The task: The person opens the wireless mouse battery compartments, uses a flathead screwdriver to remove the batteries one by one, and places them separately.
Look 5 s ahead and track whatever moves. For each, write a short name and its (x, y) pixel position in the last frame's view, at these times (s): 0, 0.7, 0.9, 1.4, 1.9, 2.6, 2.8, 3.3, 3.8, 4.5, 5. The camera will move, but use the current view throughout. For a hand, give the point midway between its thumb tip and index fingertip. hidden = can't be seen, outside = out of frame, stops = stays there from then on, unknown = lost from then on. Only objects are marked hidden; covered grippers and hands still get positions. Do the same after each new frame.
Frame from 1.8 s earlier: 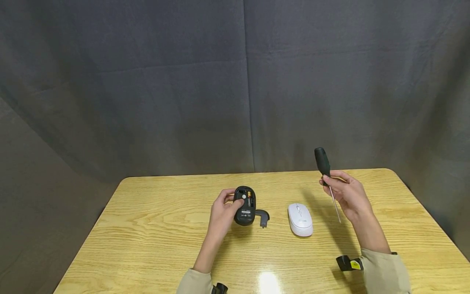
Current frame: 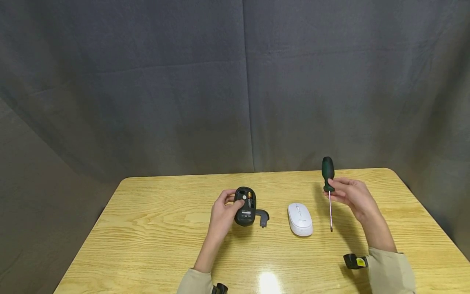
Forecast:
dark green-handled screwdriver: (329, 185) (330, 196) (330, 198) (331, 203) (330, 205) stops
right hand: (321, 180) (324, 190) (325, 192) (327, 197) (325, 199) (324, 200) (325, 198) (320, 182) (311, 175) (293, 172) (271, 175)

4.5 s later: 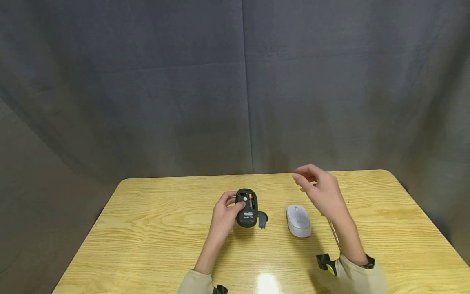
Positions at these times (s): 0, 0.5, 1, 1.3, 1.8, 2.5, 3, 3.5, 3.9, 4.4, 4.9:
right hand: (291, 173) (270, 177) (254, 182) (249, 189) (246, 191) (248, 193) (253, 193) stops

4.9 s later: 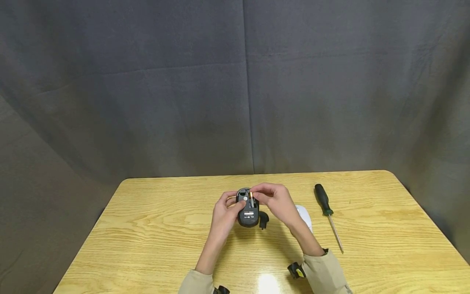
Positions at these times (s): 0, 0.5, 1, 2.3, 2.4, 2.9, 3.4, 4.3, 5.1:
black wireless mouse: (248, 207) (246, 208) (244, 207) (236, 210) (236, 211) (236, 215) (231, 217) stops
black and copper battery: (252, 200) (250, 200) (249, 200) (254, 212) (254, 216) (253, 225) (251, 229) (251, 231) (247, 232)
left hand: (243, 194) (242, 195) (240, 194) (235, 197) (235, 198) (235, 202) (229, 203) (226, 204) (225, 204)
right hand: (251, 191) (249, 192) (249, 189) (251, 199) (251, 202) (249, 212) (247, 217) stops

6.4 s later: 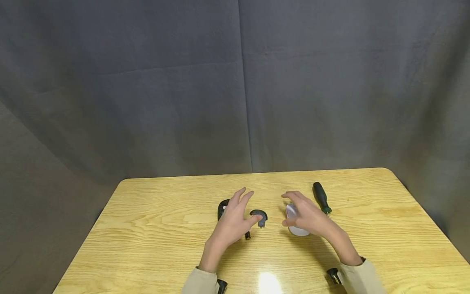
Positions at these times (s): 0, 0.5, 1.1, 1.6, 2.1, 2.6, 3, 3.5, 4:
white wireless mouse: (297, 220) (297, 219) (297, 219) (298, 219) (297, 219) (297, 216) (296, 214) (295, 204) (286, 198)
white battery cover: hidden hidden hidden hidden hidden hidden hidden (297, 192) (287, 185)
left hand: (257, 199) (281, 204) (290, 215) (291, 218) (289, 217) (288, 214) (289, 208) (288, 199) (278, 185)
right hand: (280, 205) (288, 215) (293, 217) (293, 217) (292, 218) (292, 214) (294, 202) (292, 190) (283, 184)

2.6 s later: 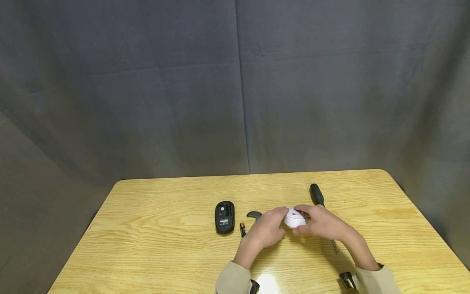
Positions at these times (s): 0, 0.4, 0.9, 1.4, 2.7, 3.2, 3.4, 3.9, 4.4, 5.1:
white wireless mouse: (295, 218) (293, 216) (292, 206) (283, 200) (275, 200) (276, 202) (275, 201) (273, 199) stops
white battery cover: hidden hidden (295, 193) (284, 186) (278, 178) (290, 174) (296, 173) (294, 186) (292, 210) (293, 221)
left hand: (285, 216) (287, 209) (285, 201) (275, 187) (269, 185) (271, 188) (270, 187) (267, 184) stops
right hand: (289, 216) (291, 204) (289, 191) (280, 186) (275, 179) (287, 175) (293, 174) (291, 183) (288, 204) (292, 216)

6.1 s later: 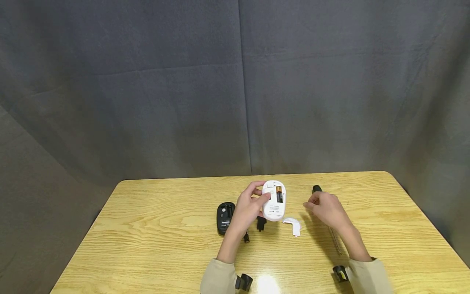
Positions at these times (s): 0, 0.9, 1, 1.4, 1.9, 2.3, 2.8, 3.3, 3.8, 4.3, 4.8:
dark green-handled screwdriver: (324, 209) (325, 210) (324, 209) (324, 211) (324, 198) (327, 179) (343, 169) (332, 171) (318, 173) (309, 181) (315, 178)
right hand: (303, 202) (319, 204) (319, 206) (318, 210) (319, 197) (321, 179) (330, 169) (317, 169) (306, 170) (298, 175) (301, 175)

